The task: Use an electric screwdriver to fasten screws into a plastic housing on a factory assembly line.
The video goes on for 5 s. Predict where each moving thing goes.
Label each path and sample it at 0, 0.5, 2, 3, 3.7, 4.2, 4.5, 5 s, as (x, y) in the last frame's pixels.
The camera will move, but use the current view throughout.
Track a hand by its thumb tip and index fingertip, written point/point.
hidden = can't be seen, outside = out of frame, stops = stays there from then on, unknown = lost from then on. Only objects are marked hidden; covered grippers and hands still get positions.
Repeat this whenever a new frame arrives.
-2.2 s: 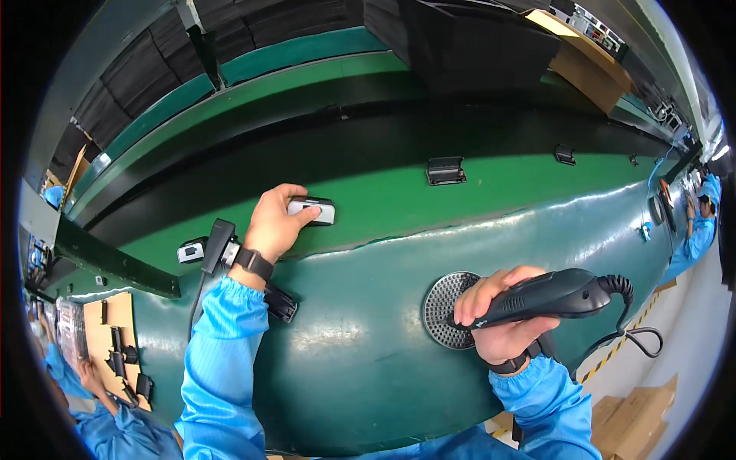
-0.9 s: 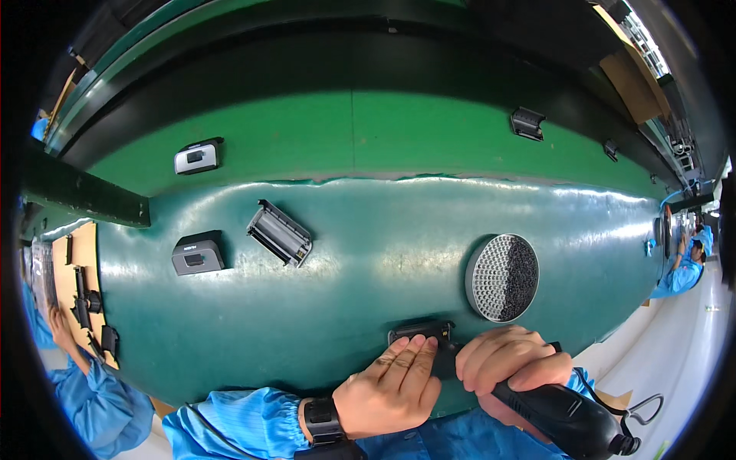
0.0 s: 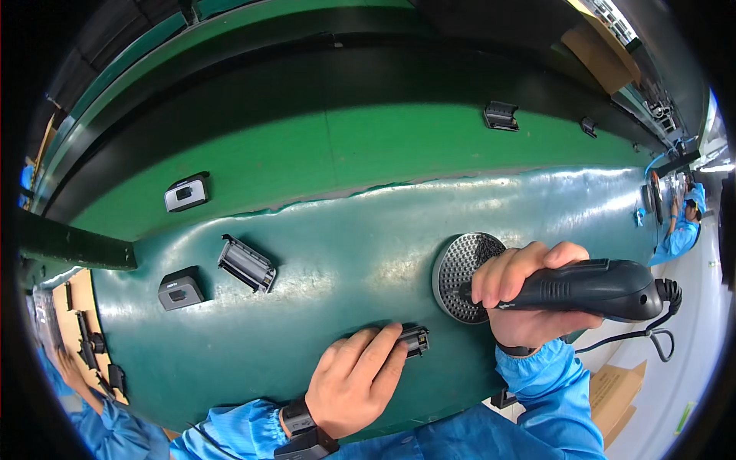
black electric screwdriver: (575, 289) (572, 291) (518, 402) (570, 305) (521, 399) (511, 390) (499, 392) (577, 347)
black and silver plastic housing: (397, 343) (404, 338) (400, 338) (408, 338) (416, 340) stops
left hand: (392, 367)/(401, 347) (386, 361)/(404, 339) (390, 367)/(411, 338) (394, 368)/(401, 326) (398, 371)/(404, 331) stops
right hand: (605, 328)/(557, 251) (604, 339)/(555, 256) (485, 418)/(490, 371) (598, 356)/(563, 262) (547, 447)/(522, 372) (545, 440)/(497, 364) (526, 436)/(490, 366) (604, 389)/(581, 310)

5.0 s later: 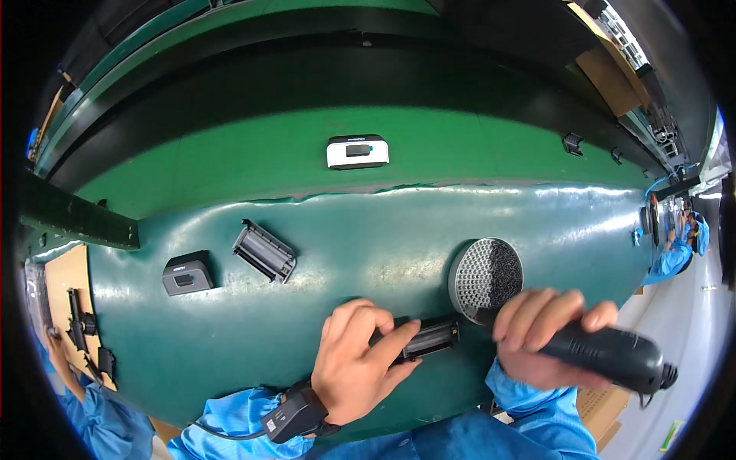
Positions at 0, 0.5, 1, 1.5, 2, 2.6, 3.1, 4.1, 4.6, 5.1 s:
black electric screwdriver: (581, 347) (574, 298) (571, 298) (522, 400) (508, 394) (554, 389) (573, 278) (574, 276) (574, 307) (562, 375)
black and silver plastic housing: (423, 338) (420, 339) (420, 338) (415, 338) (412, 340) (414, 340) (314, 121) (385, 116) stops
black and silver plastic housing: (358, 152) (358, 152) (358, 152) (358, 152) (358, 152) (358, 152) (358, 152) (397, 263) (417, 323) (415, 354)
left hand: (403, 366)/(411, 330) (397, 368)/(403, 330) (399, 367)/(406, 329) (401, 371)/(413, 327) (402, 369)/(414, 327) (396, 366)/(405, 325) (301, 141)/(296, 95) (446, 179)/(483, 123) (405, 364)/(423, 341) (406, 365)/(406, 356)
right hand: (604, 389)/(586, 312) (606, 346)/(578, 255) (600, 346)/(572, 258) (547, 440)/(517, 374) (550, 421)/(494, 370) (557, 418)/(531, 362) (600, 317)/(553, 241) (599, 316)/(545, 239) (594, 352)/(561, 269) (586, 401)/(555, 350)

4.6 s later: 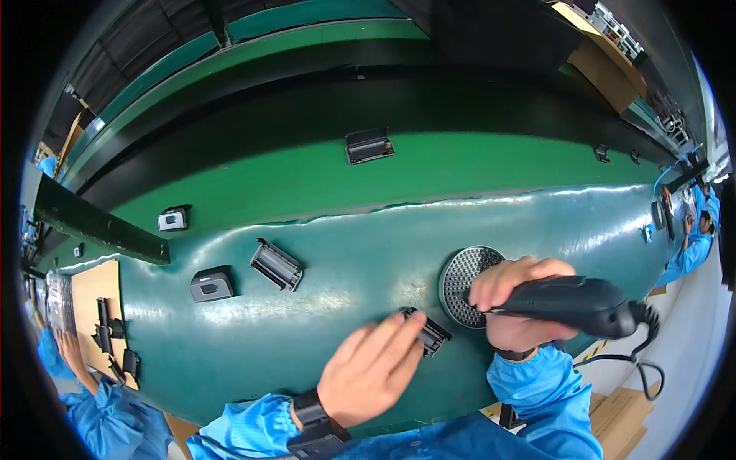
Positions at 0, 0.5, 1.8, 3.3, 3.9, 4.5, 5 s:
black electric screwdriver: (555, 302) (542, 369) (575, 332) (556, 332) (526, 368) (518, 381) (567, 313)
black and silver plastic housing: (423, 331) (416, 355) (429, 346) (416, 353) (421, 345) (425, 346) (419, 347)
left hand: (405, 366)/(421, 344) (408, 368)/(407, 359) (414, 375)/(424, 347) (399, 367)/(413, 348) (399, 367)/(415, 343) (400, 370)/(417, 348) (399, 369)/(415, 339)
right hand: (582, 346)/(540, 267) (569, 396)/(534, 344) (599, 386)/(579, 302) (574, 383)/(546, 304) (531, 430)/(526, 352) (483, 382)/(502, 360) (595, 364)/(583, 274)

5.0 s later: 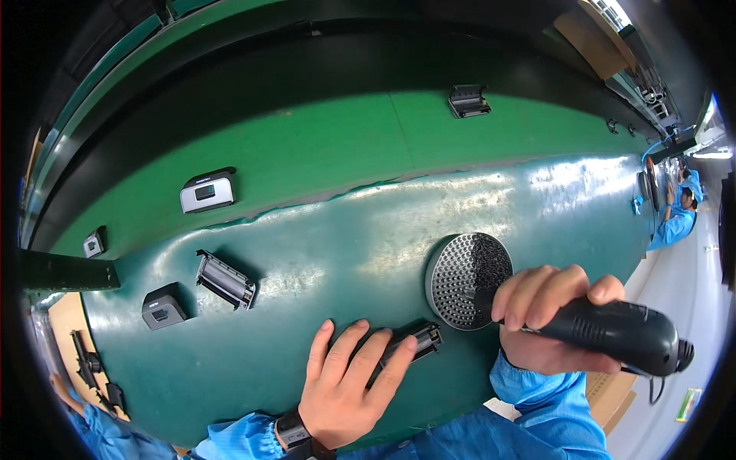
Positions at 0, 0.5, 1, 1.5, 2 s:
black electric screwdriver: (589, 328) (582, 317) (517, 424) (503, 416) (498, 444)
right hand: (614, 383)/(611, 284) (600, 367)/(579, 269) outside/(524, 400) outside/(502, 385) outside/(446, 410)

